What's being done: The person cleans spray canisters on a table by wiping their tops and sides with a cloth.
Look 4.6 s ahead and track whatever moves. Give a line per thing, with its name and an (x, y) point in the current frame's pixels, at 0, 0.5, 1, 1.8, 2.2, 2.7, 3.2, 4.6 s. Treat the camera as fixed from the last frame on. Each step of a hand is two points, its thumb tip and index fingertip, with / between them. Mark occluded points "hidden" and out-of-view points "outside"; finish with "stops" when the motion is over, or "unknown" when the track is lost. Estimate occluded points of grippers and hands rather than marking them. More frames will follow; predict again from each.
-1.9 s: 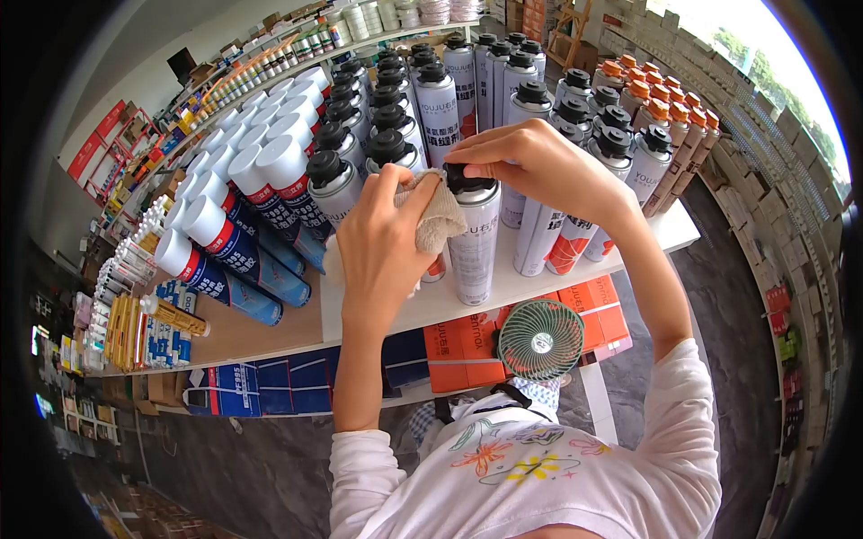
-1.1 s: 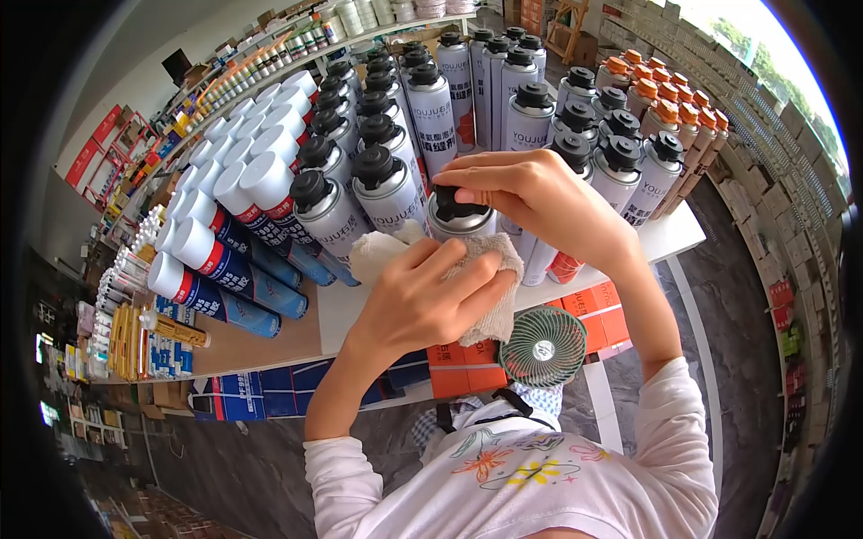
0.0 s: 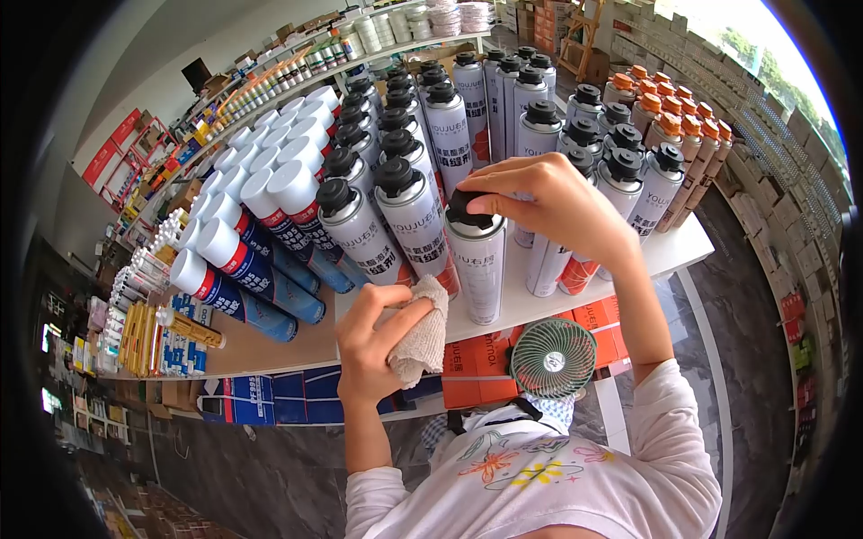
off-white wiping cloth: (421, 337) (441, 294) (465, 267) (456, 264) (456, 263) (451, 275) (419, 325) (438, 334)
left hand: (436, 338)/(431, 303) (444, 294)/(437, 253) (455, 280)/(468, 225) (450, 275)/(463, 222) (447, 276)/(464, 220) (449, 285)/(456, 229) (427, 321)/(416, 284) (451, 338)/(421, 314)
right hand: (479, 207)/(468, 184) (477, 205)/(463, 183) (472, 205)/(469, 181) (483, 206)/(472, 184) (487, 203)/(492, 191) (483, 205)/(484, 188) (545, 196)/(533, 183) (511, 234)/(491, 200)

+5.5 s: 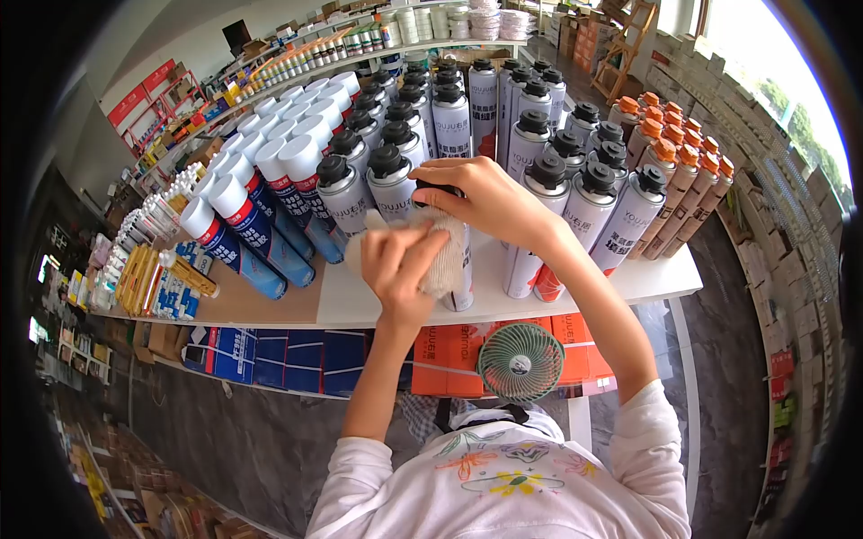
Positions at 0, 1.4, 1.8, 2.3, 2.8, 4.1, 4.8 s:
off-white wiping cloth: (434, 256) (465, 285) (461, 264) (456, 287) (460, 241) (454, 285) (467, 304)
white spray canister with black cap: (454, 252) (454, 232) (463, 227) (465, 232) (468, 242) stops
left hand: (440, 256)/(448, 235) (465, 286)/(474, 267) (482, 271)/(468, 243) (463, 282)/(462, 264) (472, 249)/(473, 224) (467, 291)/(460, 268) (488, 315)/(478, 286)
right hand: (422, 199)/(417, 173) (434, 182)/(450, 162) (440, 178)/(479, 171) (465, 179)/(448, 150) (459, 189)/(456, 163) (464, 197)/(440, 161) (458, 208)/(452, 169)

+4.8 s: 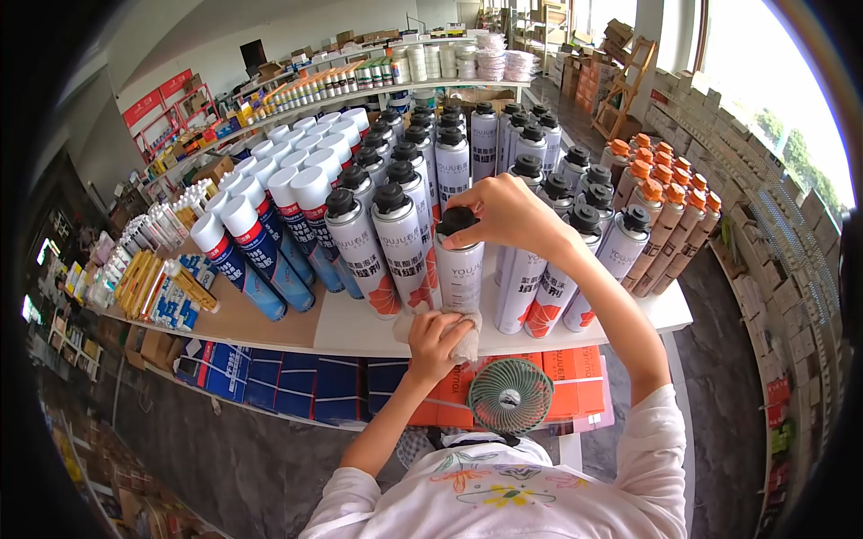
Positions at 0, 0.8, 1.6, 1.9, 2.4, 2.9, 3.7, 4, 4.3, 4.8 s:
off-white wiping cloth: (458, 336) (450, 334) (463, 332) (457, 289) (449, 338) (444, 283) (456, 324) (447, 280) (455, 332) (443, 315)
left hand: (479, 346)/(470, 319) (457, 328)/(456, 311) (463, 328)/(469, 314) (468, 287)/(460, 270) (453, 336)/(453, 319) (456, 283)/(454, 263) (461, 322)/(458, 304) (460, 277)/(453, 255) (453, 327)/(459, 313) (450, 317)/(445, 297)
right hand: (453, 245)/(450, 209) (463, 239)/(454, 198) (463, 230)/(461, 209) (441, 235)/(465, 215) (442, 242)/(453, 210) (452, 238)/(423, 213) (433, 233)/(445, 209) (434, 229)/(464, 213) (434, 232)/(466, 215) (455, 238)/(431, 206)

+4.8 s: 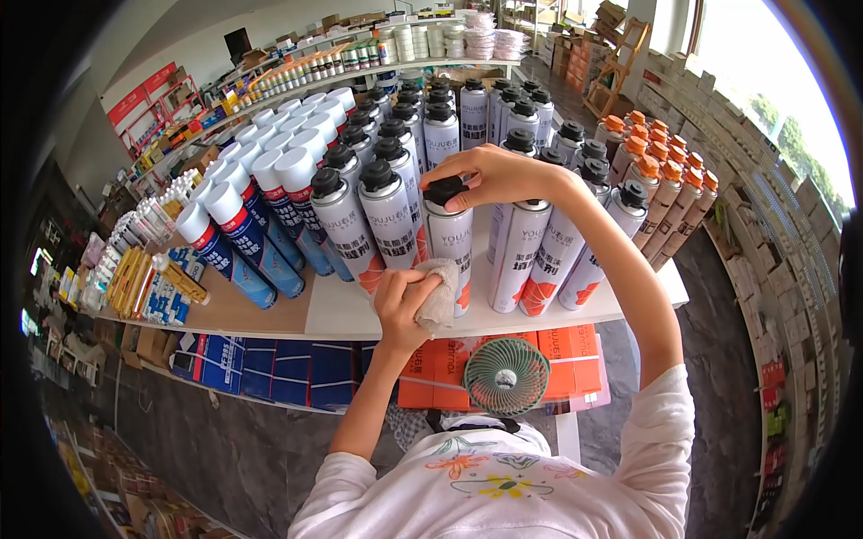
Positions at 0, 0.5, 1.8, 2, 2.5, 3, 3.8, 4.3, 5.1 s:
off-white wiping cloth: (436, 295) (451, 293) (457, 318) (450, 332) (394, 315) (381, 314) stops
white spray canister with black cap: (450, 248) (448, 245) (453, 244) (453, 250) (452, 254) (455, 249) (452, 244) (444, 207) (440, 186)
left hand: (443, 297)/(438, 276) (453, 290)/(453, 275) (458, 315)/(465, 307) (454, 331)/(462, 321) (395, 327)/(407, 305) (428, 325)/(430, 296) (467, 299)/(441, 270) (460, 261)/(431, 238) (457, 237)/(423, 221)
right hand: (446, 215)/(420, 182) (435, 220)/(433, 188) (430, 209)/(445, 171) (429, 209)/(445, 174) (435, 219)/(455, 169) (469, 307)/(472, 286) (468, 310)/(461, 307) (464, 280)/(457, 269) (472, 242)/(457, 249)

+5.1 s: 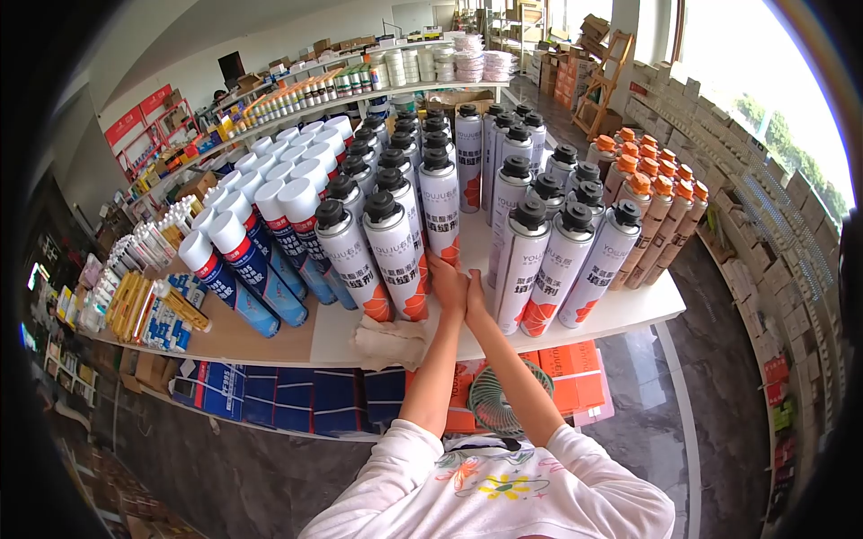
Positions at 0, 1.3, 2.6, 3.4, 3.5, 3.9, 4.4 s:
white spray canister with black cap: (520, 269) (520, 269) (466, 269) stops
left hand: (457, 263)/(423, 248) (508, 323)/(483, 281) (478, 325)/(464, 297) (414, 351)/(408, 321) (410, 361)/(405, 328) (404, 366)/(407, 331) (389, 355)/(397, 329)
right hand: (472, 267)/(457, 274) (501, 341)/(502, 337) (480, 317)/(497, 306) (494, 335)/(500, 326) (486, 339)/(492, 330) (482, 344)/(485, 333) (499, 334)/(502, 324)

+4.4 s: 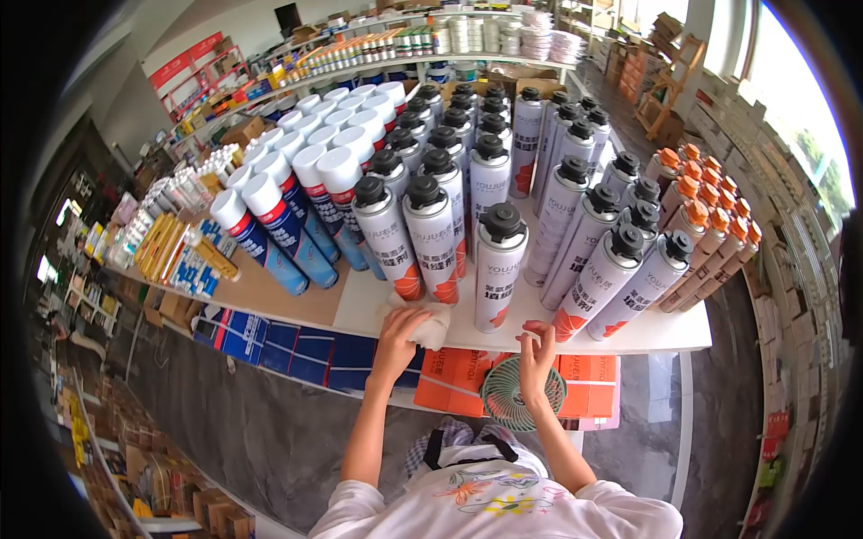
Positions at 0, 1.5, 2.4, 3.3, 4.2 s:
off-white wiping cloth: (426, 325) (452, 227) (501, 228) (499, 229) (512, 230)
left hand: (412, 336)/(424, 312) (422, 240)/(433, 187) (475, 234)/(509, 205) (480, 224)/(517, 201) (490, 226)/(520, 199)
right hand: (524, 335)/(530, 326) (493, 265)/(537, 218) (486, 251)/(516, 215) stops

